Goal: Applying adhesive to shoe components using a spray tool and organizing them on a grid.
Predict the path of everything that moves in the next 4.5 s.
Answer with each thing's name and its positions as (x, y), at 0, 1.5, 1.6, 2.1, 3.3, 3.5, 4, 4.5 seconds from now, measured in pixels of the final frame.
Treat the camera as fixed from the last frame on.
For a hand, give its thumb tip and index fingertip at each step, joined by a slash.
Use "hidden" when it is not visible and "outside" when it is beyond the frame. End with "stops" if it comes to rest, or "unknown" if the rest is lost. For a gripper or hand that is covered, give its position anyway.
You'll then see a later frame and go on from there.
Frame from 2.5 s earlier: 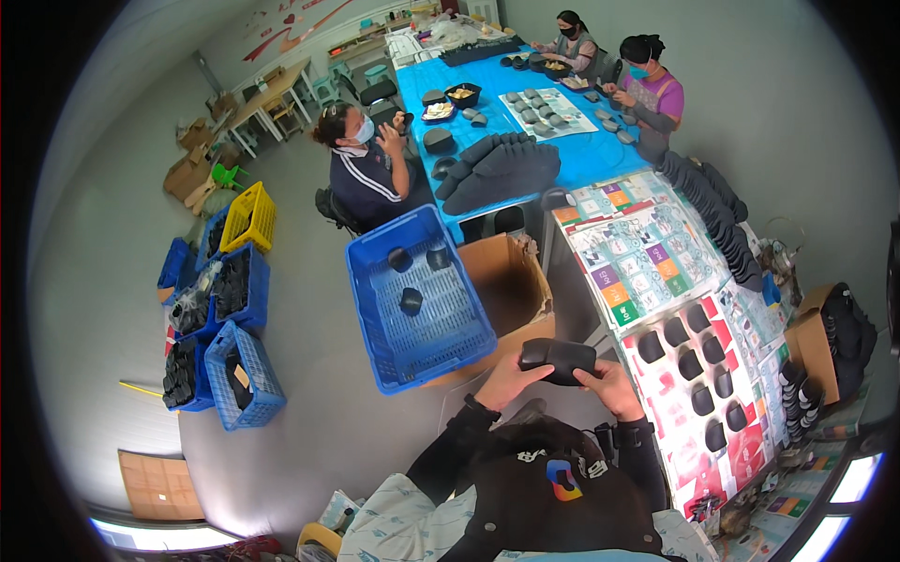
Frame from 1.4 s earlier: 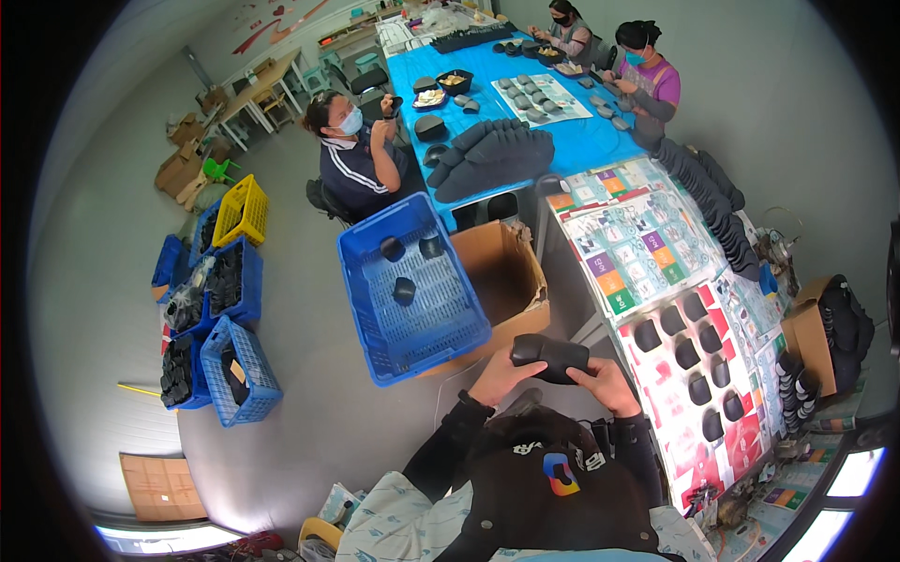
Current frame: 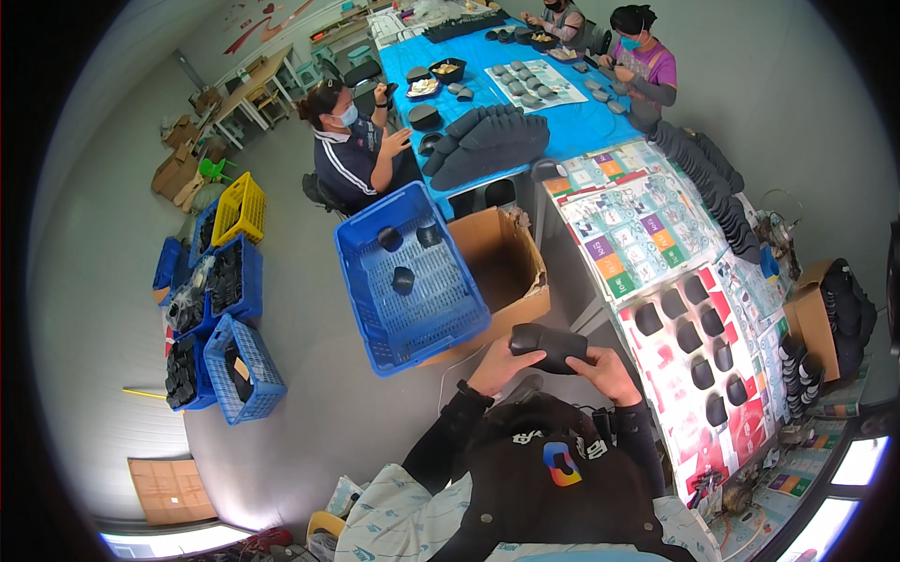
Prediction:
black curved shoe piece: (564, 351) (518, 359) (523, 364) (547, 362) (654, 359) (661, 352) (675, 350) (675, 350)
black curved shoe piece: (527, 339) (485, 345) (489, 346) (507, 343) (543, 370) (541, 371) (651, 402) (681, 401)
left hand: (542, 355)/(542, 340) (499, 363)/(500, 344) (503, 364)/(505, 343) (520, 357)/(522, 343) (533, 368)/(533, 355) (526, 380)/(529, 366) (637, 393)/(635, 386) (634, 386)/(636, 374)
right hand: (570, 361)/(574, 365) (534, 373)/(541, 381) (535, 378)/(542, 384) (564, 373)/(572, 380) (657, 357)/(654, 365) (661, 354)/(659, 364) (665, 393)/(653, 390) (675, 402)/(671, 405)

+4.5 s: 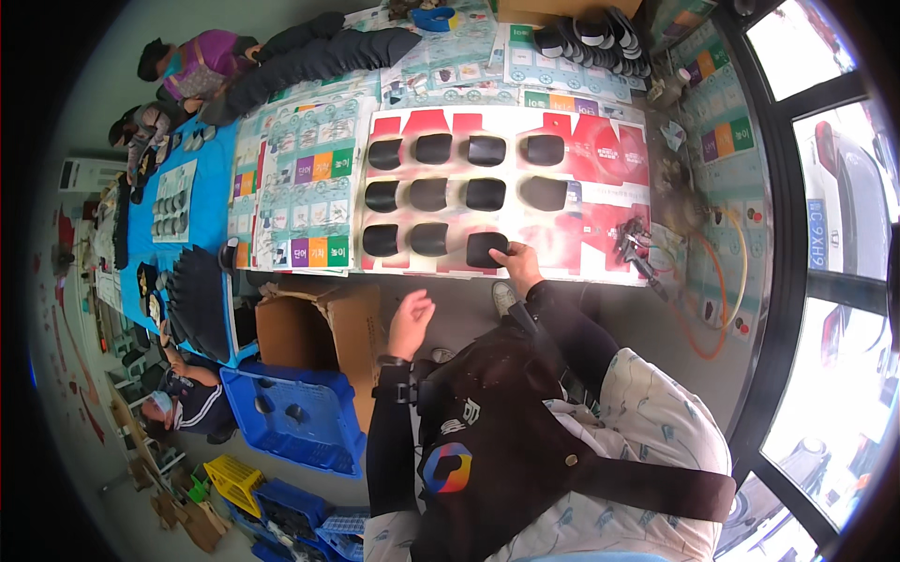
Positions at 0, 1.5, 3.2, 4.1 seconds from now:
black curved shoe piece: (487, 250) (460, 243) stops
black curved shoe piece: (294, 413) (291, 407) (551, 266) (523, 244)
left hand: (432, 307)/(425, 292) (308, 405)/(307, 406) (270, 537)/(237, 546) (410, 427)/(402, 421)
right hand: (489, 250)/(494, 251) (308, 334)/(307, 331) (565, 264)/(566, 249) (624, 255)/(632, 238)

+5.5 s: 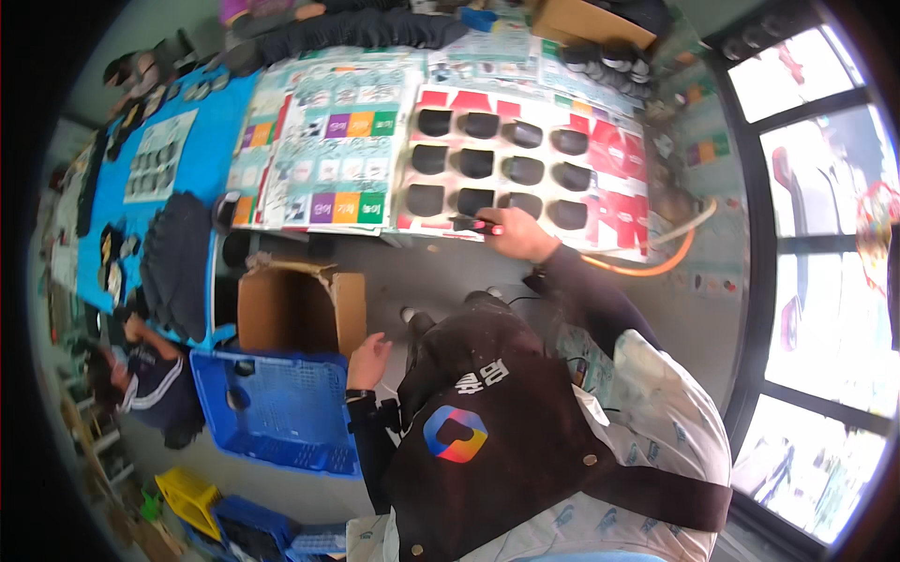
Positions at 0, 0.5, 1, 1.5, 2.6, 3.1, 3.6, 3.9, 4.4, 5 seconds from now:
adhesive spray gun with hoses: (475, 223) (492, 234) (438, 211) (435, 199) (428, 216) (427, 223) (452, 213) (447, 213) (453, 205) (454, 215)
left hand: (386, 346)/(378, 335) (344, 367)/(345, 362) (340, 379)/(335, 374) (347, 367)/(343, 364) (350, 366)/(346, 364) (352, 373)/(349, 370) (167, 461)/(163, 431) (151, 421)/(154, 407) (134, 424)/(126, 432) (222, 439)/(98, 389)
right hand: (482, 236)/(479, 224) (509, 253)/(502, 235) (453, 217)/(445, 209) (449, 207)/(443, 204) (446, 226)/(440, 218) (448, 229)/(439, 221) (467, 217)/(464, 204) (466, 211)/(463, 203) (471, 213)/(468, 203) (473, 223)/(468, 206)

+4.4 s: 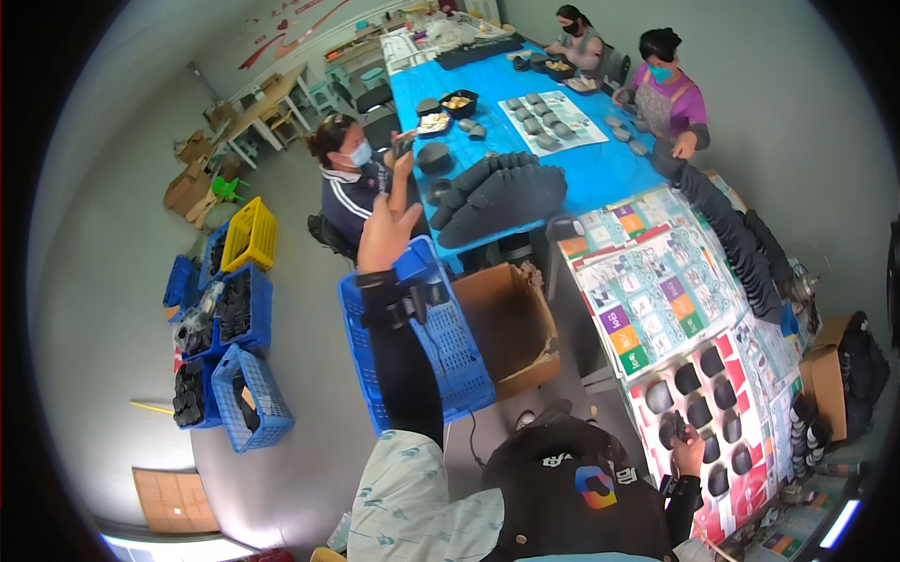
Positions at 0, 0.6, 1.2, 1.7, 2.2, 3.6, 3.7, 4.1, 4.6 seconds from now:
adhesive spray gun with hoses: (681, 429) (675, 435) (668, 442) (674, 424) (693, 406) (691, 411) (693, 410) (680, 411) (665, 417)
left hand: (418, 215)/(396, 200) (631, 411)/(702, 332) (497, 270)/(487, 235) (541, 501)/(582, 470) (454, 436)/(458, 434) (486, 424)/(489, 424) (491, 420)/(493, 420) (479, 426)/(477, 425) (484, 396)/(481, 399)
right hand: (676, 442)/(681, 436) (671, 449)/(680, 438) (662, 451)/(671, 438) (672, 438)/(677, 430) (691, 417)/(690, 408) (692, 422)/(689, 416) (693, 421)/(691, 414) (679, 418)/(678, 413) (664, 432)/(669, 420)

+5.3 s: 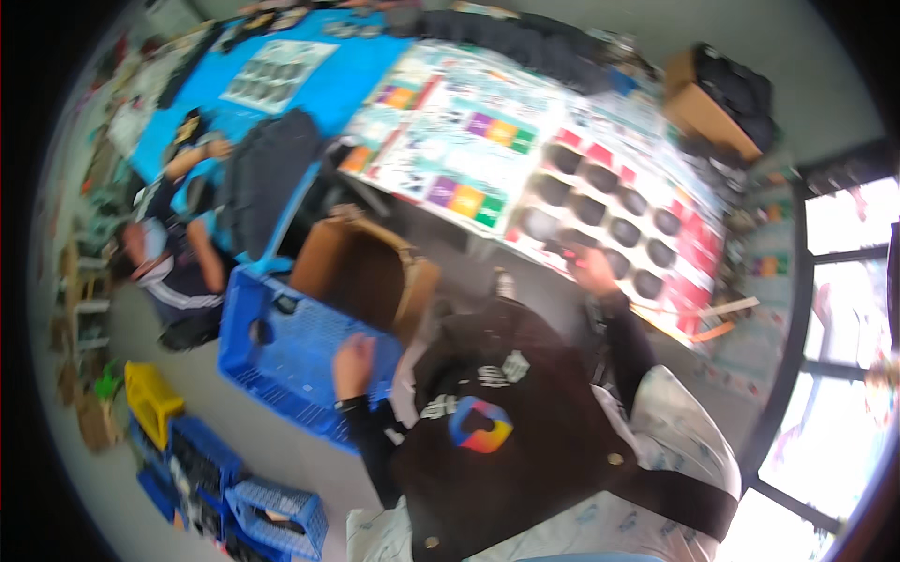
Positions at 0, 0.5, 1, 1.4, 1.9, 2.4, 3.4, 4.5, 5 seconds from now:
adhesive spray gun with hoses: (562, 251) (559, 240) (560, 252) (581, 241) (589, 200) (591, 197) (579, 205) (586, 176) (592, 175)
left hand: (370, 341)/(363, 341) (335, 335)/(335, 342) (392, 361)/(390, 365) (399, 353)/(397, 359) (420, 330)/(418, 333) (424, 328)/(421, 331) (426, 335)/(423, 338) (430, 339)/(426, 342) (434, 329)/(429, 334)
right hand: (573, 264)/(567, 251) (567, 252)/(565, 243) (570, 263)/(566, 256) (585, 249)/(584, 244) (597, 207)/(591, 200) (594, 207)/(591, 197) (589, 212)/(586, 207) (596, 184)/(588, 180) (599, 178)/(593, 179)

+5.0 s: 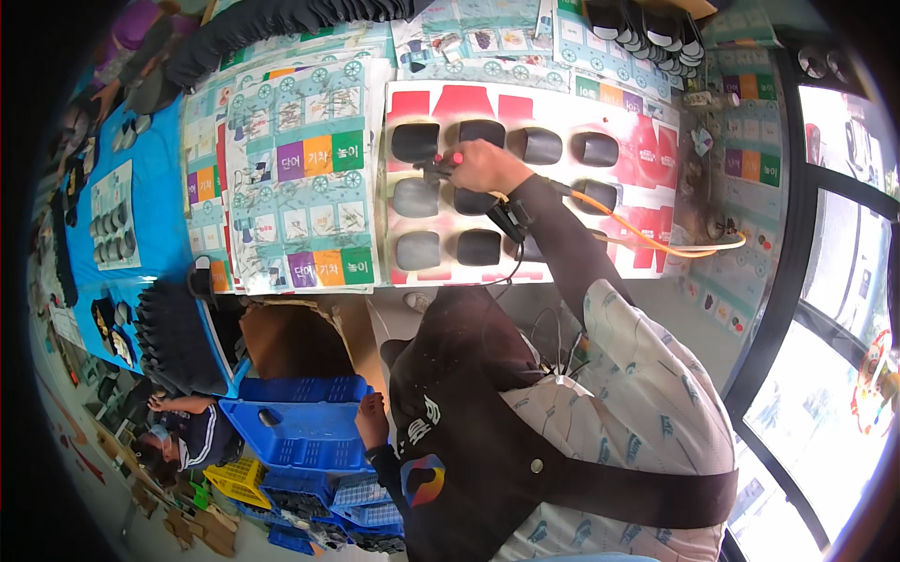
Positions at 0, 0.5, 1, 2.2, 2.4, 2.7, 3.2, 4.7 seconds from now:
adhesive spray gun with hoses: (444, 166) (453, 167) (451, 168) (443, 158) (442, 160) (435, 168) (447, 164) (446, 101)
right hand: (455, 170)/(450, 168) (469, 175)/(469, 176) (462, 188)/(460, 179) (455, 164)/(443, 153) (452, 166)/(440, 153) (452, 173)/(442, 163) (464, 169)/(454, 160) (465, 98)/(465, 102)

